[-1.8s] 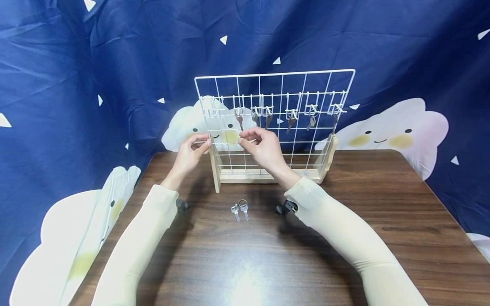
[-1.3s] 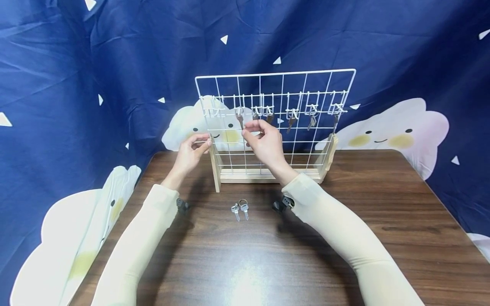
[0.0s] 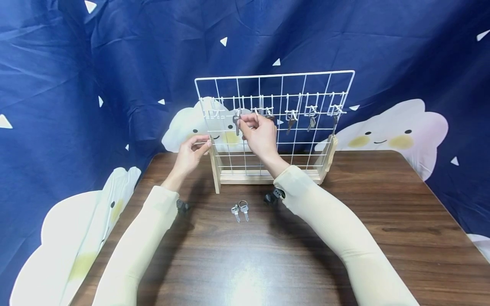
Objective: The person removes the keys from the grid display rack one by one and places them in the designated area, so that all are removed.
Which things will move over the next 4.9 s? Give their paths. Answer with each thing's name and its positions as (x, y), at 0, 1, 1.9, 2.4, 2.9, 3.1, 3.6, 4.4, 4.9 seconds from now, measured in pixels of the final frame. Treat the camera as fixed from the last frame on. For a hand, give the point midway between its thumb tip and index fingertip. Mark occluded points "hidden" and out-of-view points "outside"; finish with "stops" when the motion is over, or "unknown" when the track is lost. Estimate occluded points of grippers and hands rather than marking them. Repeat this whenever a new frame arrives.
silver key with ring: (237, 123) (236, 126) (237, 130) (241, 143) (247, 155) (249, 160) (253, 176) (252, 193) (251, 201)
right hand: (244, 120) (244, 125) (245, 128) (248, 139) (255, 152) (256, 158) (261, 173) (259, 191) (259, 199)

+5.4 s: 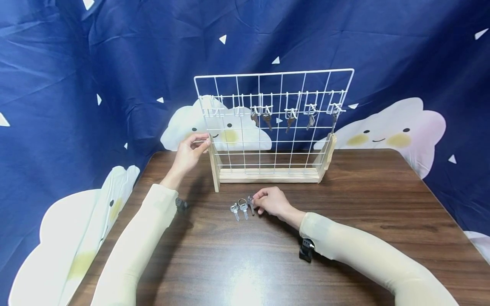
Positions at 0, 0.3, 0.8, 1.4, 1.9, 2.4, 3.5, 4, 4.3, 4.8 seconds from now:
right hand: (258, 202) (258, 205) (259, 206) (261, 205) (259, 193) (257, 178) (259, 142) (261, 128) (261, 125) (261, 122)

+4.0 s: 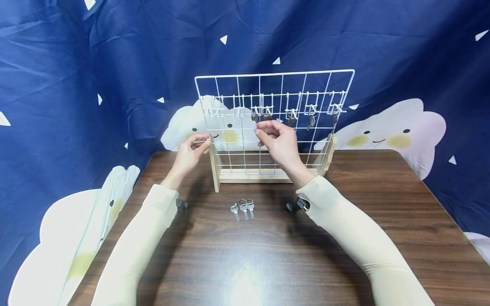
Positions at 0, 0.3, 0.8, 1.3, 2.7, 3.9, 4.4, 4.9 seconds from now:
silver key with ring: (255, 117) (255, 117) (255, 118) (255, 118) (252, 124) (252, 134) (255, 149) (258, 164)
right hand: (261, 129) (262, 125) (262, 122) (261, 120) (259, 123) (261, 132) (263, 149) (266, 162)

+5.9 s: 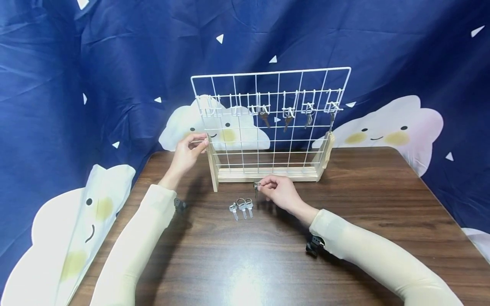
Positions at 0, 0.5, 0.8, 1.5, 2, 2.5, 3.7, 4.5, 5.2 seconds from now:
silver key with ring: (256, 188) (257, 198) (257, 201) (258, 206) stops
right hand: (264, 188) (264, 195) (265, 199) (266, 205) (265, 206) (267, 203) (269, 172) (269, 147) (272, 131)

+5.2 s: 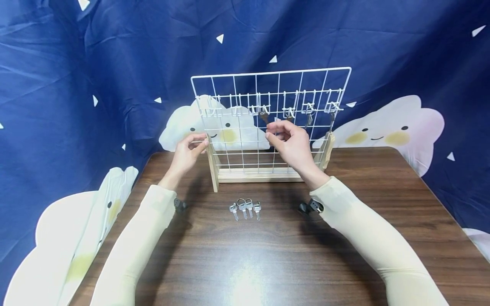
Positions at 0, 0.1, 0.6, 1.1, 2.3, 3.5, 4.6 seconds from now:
silver key with ring: (265, 117) (265, 117) (264, 116) (262, 116) (260, 118) (262, 124) (268, 140)
right hand: (272, 131) (272, 128) (272, 120) (270, 117) (267, 116) (270, 121) (276, 138)

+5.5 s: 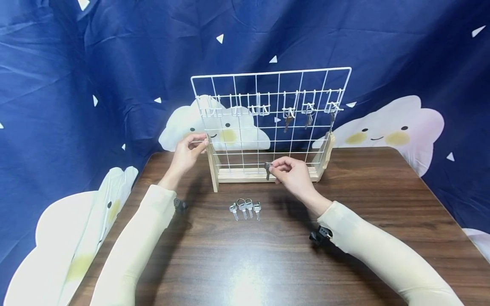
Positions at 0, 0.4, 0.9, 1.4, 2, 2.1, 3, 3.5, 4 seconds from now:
silver key with ring: (267, 169) (265, 180) (264, 191) (266, 200) (266, 205) stops
right hand: (276, 167) (273, 178) (273, 190) (273, 197) (273, 203) (273, 204) (275, 205) (277, 200) (280, 187)

